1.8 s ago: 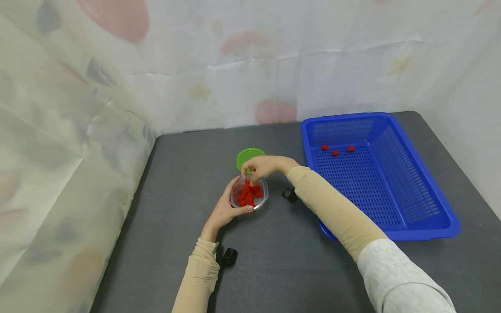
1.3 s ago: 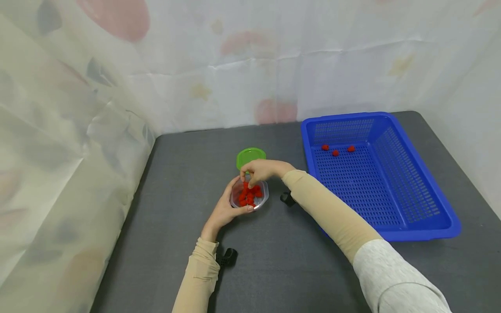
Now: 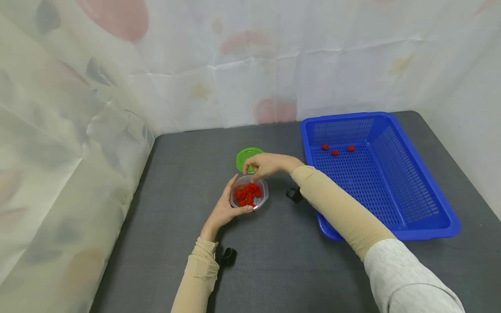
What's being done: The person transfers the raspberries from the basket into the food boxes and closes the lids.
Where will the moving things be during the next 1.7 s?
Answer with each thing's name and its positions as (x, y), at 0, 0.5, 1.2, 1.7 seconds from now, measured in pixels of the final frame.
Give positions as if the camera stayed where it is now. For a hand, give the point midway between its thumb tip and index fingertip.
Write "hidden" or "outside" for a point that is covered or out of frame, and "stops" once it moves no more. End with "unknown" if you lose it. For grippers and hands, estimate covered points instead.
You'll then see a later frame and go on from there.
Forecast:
right hand: (242, 179) (253, 169) (287, 152) unknown

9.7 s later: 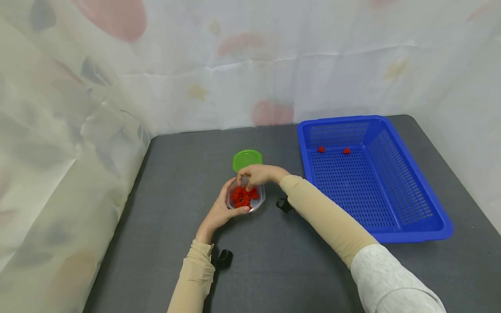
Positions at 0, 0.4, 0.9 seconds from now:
right hand: (238, 188) (240, 188) (256, 163)

